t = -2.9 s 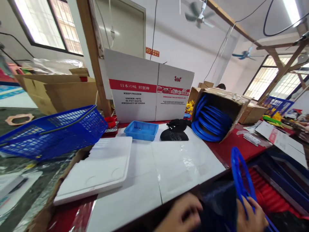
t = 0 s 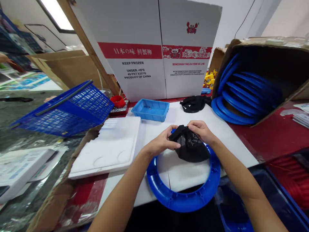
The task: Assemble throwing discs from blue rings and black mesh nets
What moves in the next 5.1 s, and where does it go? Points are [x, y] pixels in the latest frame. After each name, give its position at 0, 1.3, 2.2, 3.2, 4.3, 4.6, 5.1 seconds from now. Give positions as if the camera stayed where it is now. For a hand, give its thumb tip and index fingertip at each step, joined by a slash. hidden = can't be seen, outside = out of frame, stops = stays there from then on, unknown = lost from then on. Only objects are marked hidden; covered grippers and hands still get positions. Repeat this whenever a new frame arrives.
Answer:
blue plastic ring: [183, 171] [183, 171] [183, 171] [183, 171] [183, 171] [182, 164] [178, 161]
black mesh net with Throw Ball logo: [190, 144] [165, 166] [176, 156] [183, 147] [182, 159] [183, 159] [179, 157]
left hand: [181, 146]/[179, 131] [173, 148]/[181, 138] [171, 140]/[181, 134] [184, 152]/[181, 158] [190, 154]/[186, 152] [193, 166]/[192, 145] [187, 163]/[185, 140]
right hand: [188, 127]/[188, 133] [203, 155]/[199, 157] [187, 145]/[184, 143] [192, 135]/[188, 136] [197, 137]/[191, 138] [190, 132]/[185, 132] [187, 134]/[183, 134]

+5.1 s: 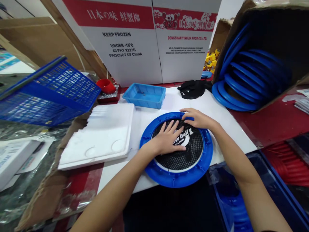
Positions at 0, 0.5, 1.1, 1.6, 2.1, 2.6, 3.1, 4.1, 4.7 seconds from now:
left hand: [186, 151]/[184, 128] [173, 127]/[172, 125] [175, 123]/[173, 122] [173, 118]/[175, 119] [172, 116]/[175, 118] [171, 116]/[176, 117] [170, 116]/[175, 117] [170, 117]/[176, 117] [180, 158]/[182, 151]
right hand: [185, 121]/[181, 121] [183, 125]/[182, 126] [179, 126]/[179, 126] [179, 121]/[177, 122] [180, 118]/[175, 119] [180, 118]/[175, 119] [181, 118]/[178, 120] [183, 118]/[179, 118] [183, 118]/[177, 116]

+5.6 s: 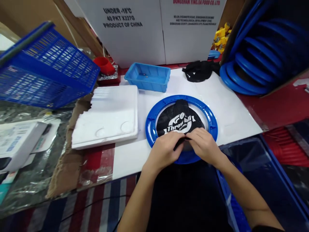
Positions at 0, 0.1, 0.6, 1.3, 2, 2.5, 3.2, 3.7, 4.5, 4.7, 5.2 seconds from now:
blue plastic ring: [182, 129] [182, 129] [181, 130] [180, 129] [181, 129] [183, 132] [188, 136] [183, 145] [187, 145] [188, 146] [182, 146]
black mesh net with Throw Ball logo: [180, 122] [180, 123] [179, 129] [178, 129] [179, 127] [179, 130] [186, 135] [179, 138] [181, 134] [181, 134] [179, 133]
left hand: [182, 143]/[186, 139] [181, 145]/[187, 143] [181, 156]/[185, 162] [178, 156]/[181, 161] [178, 158]/[182, 163] [179, 160]/[180, 164] [180, 144]/[189, 136] [187, 125]/[185, 123] [177, 110]/[180, 109] [176, 109]/[179, 109] [173, 107]/[176, 107]
right hand: [190, 139]/[183, 139] [192, 142]/[184, 142] [194, 155]/[187, 160] [193, 156]/[186, 160] [192, 160]/[190, 161] [193, 167]/[191, 163] [192, 115]/[187, 111] [199, 124]/[195, 120] [180, 111]/[181, 109] [179, 107]/[181, 108] [179, 106]/[180, 107]

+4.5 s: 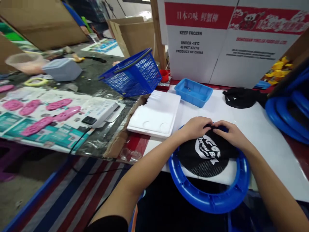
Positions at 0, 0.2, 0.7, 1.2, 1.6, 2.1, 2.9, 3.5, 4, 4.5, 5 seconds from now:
blue plastic ring: [209, 166] [209, 166] [204, 164] [203, 163] [203, 163] [202, 163] [203, 160] [217, 146] [202, 164] [202, 168] [204, 174]
black mesh net with Throw Ball logo: [206, 151] [206, 152] [204, 149] [203, 149] [203, 149] [202, 148] [204, 149] [215, 141] [200, 159] [201, 162] [203, 167]
left hand: [210, 128]/[212, 127] [209, 126]/[211, 127] [206, 123]/[209, 124] [206, 124]/[207, 124] [206, 123]/[207, 124] [204, 124]/[208, 124] [204, 124]/[205, 126] [201, 132]/[198, 134] [212, 138]/[213, 136] [211, 134]/[209, 133] [214, 135]/[212, 135]
right hand: [213, 129]/[213, 128] [213, 126]/[213, 127] [212, 123]/[213, 125] [210, 125]/[213, 127] [209, 124]/[214, 126] [211, 124]/[215, 126] [231, 124]/[233, 125] [228, 135]/[231, 134] [218, 137]/[217, 137] [216, 137]/[216, 137] [217, 136]/[218, 138]

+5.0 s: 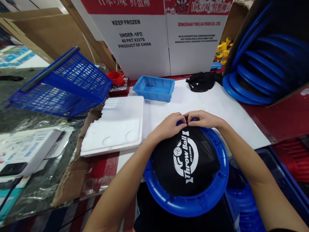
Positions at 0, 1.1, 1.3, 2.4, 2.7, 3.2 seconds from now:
blue plastic ring: [186, 166] [186, 166] [190, 159] [192, 155] stops
black mesh net with Throw Ball logo: [184, 160] [185, 159] [189, 154] [190, 149] stops
left hand: [186, 125]/[185, 126] [185, 123]/[184, 124] [184, 128]/[183, 125] [175, 120]/[174, 122] [175, 120]/[176, 119] [175, 120]/[176, 120]
right hand: [189, 125]/[190, 126] [192, 123]/[193, 126] [197, 119]/[195, 121] [193, 120]/[195, 119] [194, 118]/[195, 119] [194, 116]/[196, 118]

